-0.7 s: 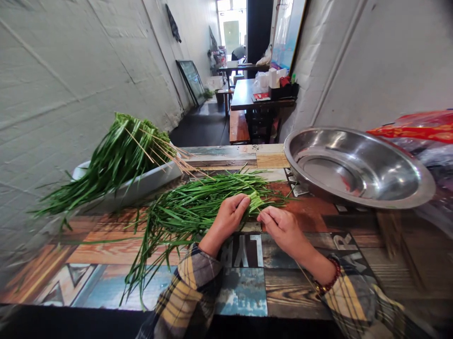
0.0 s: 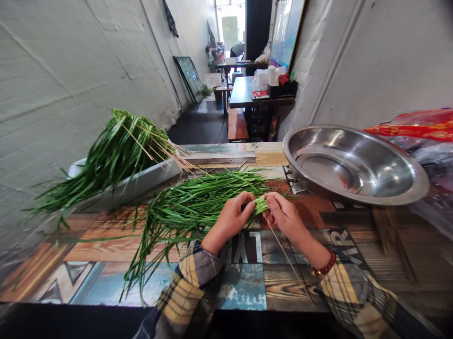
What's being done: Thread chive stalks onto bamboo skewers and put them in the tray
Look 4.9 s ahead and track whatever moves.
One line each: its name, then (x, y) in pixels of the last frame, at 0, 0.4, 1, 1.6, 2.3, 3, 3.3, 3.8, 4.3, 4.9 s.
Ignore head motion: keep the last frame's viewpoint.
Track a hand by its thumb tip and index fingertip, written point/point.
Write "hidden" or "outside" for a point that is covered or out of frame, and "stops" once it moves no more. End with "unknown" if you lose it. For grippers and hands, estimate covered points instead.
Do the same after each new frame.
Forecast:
bamboo skewer: (285, 252) (283, 262) (285, 264) (284, 261) (287, 260) (288, 261) (289, 260) (291, 260) (293, 259) (290, 262)
left hand: (256, 203)/(256, 206) (240, 194)/(242, 193) (231, 196)/(234, 197) (242, 200)/(244, 201) (247, 202)/(252, 200) (250, 199)/(252, 202) (250, 201)/(252, 202) (250, 201)/(252, 203) stops
right hand: (267, 200)/(261, 204) (261, 203)/(262, 210) (259, 204)/(260, 208) (260, 204)/(258, 205) (260, 208)/(255, 205) stops

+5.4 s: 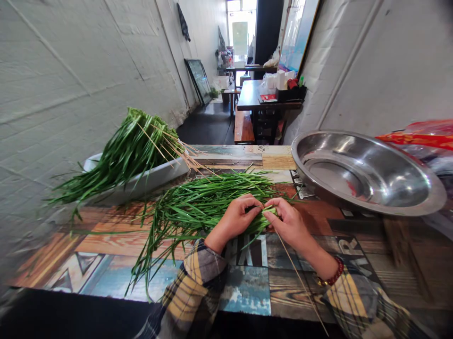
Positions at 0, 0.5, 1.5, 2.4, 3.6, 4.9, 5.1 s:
left hand: (262, 208)/(265, 213) (236, 187)/(231, 173) (237, 193)/(236, 184) (256, 201)/(259, 204) (257, 203)/(262, 206) stops

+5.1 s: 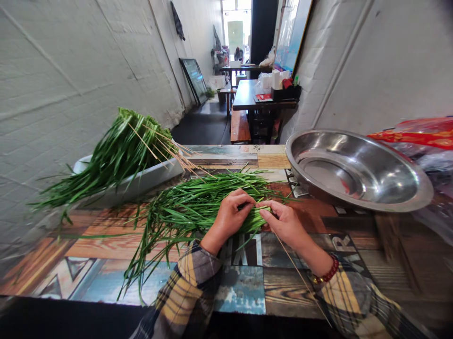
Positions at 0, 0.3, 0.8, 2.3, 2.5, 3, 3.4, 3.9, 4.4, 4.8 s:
bamboo skewer: (294, 264) (294, 268) (292, 264) (289, 272) (290, 271) (290, 268) (291, 264) stops
left hand: (252, 204)/(257, 208) (252, 204)/(255, 207) (255, 206)/(258, 211) (233, 196)/(237, 199) (229, 200)/(231, 203) (243, 198)/(245, 200) (251, 200)/(254, 203) stops
right hand: (260, 211)/(256, 207) (260, 211)/(258, 196) (261, 211)/(259, 196) (261, 209)/(262, 214) (261, 210)/(261, 213) (259, 209)/(257, 208) stops

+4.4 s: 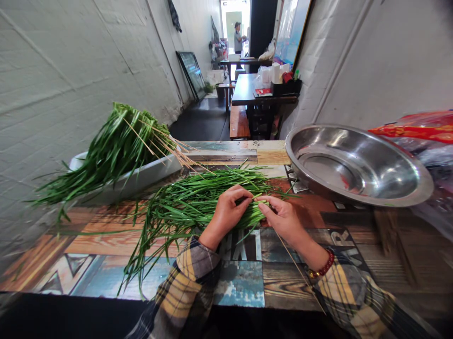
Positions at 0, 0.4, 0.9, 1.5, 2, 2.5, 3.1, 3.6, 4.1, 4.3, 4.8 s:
left hand: (252, 198)/(255, 201) (251, 199)/(255, 201) (252, 201)/(255, 205) (251, 202)/(257, 205) (237, 191)/(242, 189) (232, 195)/(234, 195) (245, 197)/(252, 196) (249, 198)/(256, 198) stops

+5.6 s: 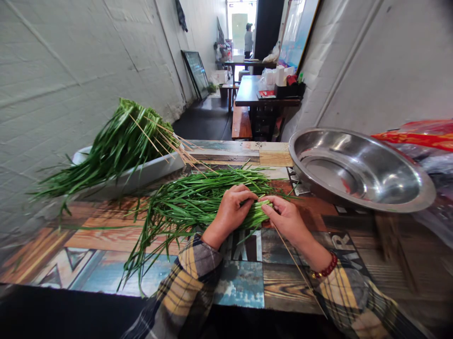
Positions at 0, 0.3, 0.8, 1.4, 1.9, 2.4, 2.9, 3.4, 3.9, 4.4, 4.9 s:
left hand: (253, 200)/(259, 202) (252, 200)/(258, 202) (253, 201)/(259, 203) (232, 186)/(237, 185) (226, 193)/(226, 195) (250, 196)/(252, 197) (249, 199)/(254, 202) (251, 199)/(254, 201) (251, 201)/(256, 203) stops
right hand: (261, 206)/(258, 204) (262, 205)/(260, 194) (261, 206)/(261, 199) (261, 207)/(259, 202) (261, 208)/(258, 203) (260, 207)/(257, 202) (260, 207)/(257, 201) (260, 207)/(257, 202) (260, 208)/(258, 203) (261, 206)/(260, 197) (261, 207)/(261, 200)

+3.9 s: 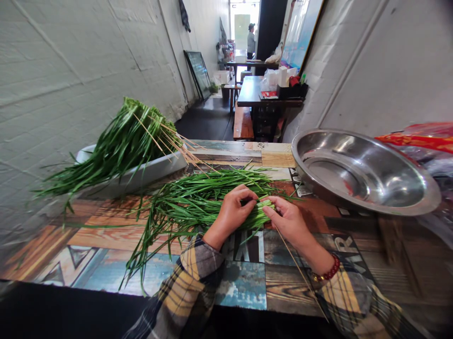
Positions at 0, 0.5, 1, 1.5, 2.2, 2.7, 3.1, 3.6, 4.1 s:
bamboo skewer: (296, 261) (296, 263) (295, 262) (292, 254) (292, 255) (295, 256) (293, 250) (287, 255) (289, 258)
small bunch of green chive stalks: (253, 216) (254, 214) (254, 216) (252, 208) (250, 203) (252, 206) (253, 205) (257, 213) (258, 217)
left hand: (254, 201)/(259, 203) (254, 202)/(259, 205) (255, 201)/(260, 205) (255, 195)/(255, 205) (252, 190)/(244, 203) (255, 193)/(247, 206) (255, 193)/(251, 204) (261, 202)/(261, 201) (262, 202)/(263, 200)
right hand: (263, 208)/(260, 203) (264, 207)/(262, 197) (264, 208)/(264, 201) (272, 201)/(265, 200) (266, 212)/(261, 221) (265, 210)/(263, 221) (268, 204)/(264, 216) (270, 196)/(265, 206) (269, 197)/(266, 205)

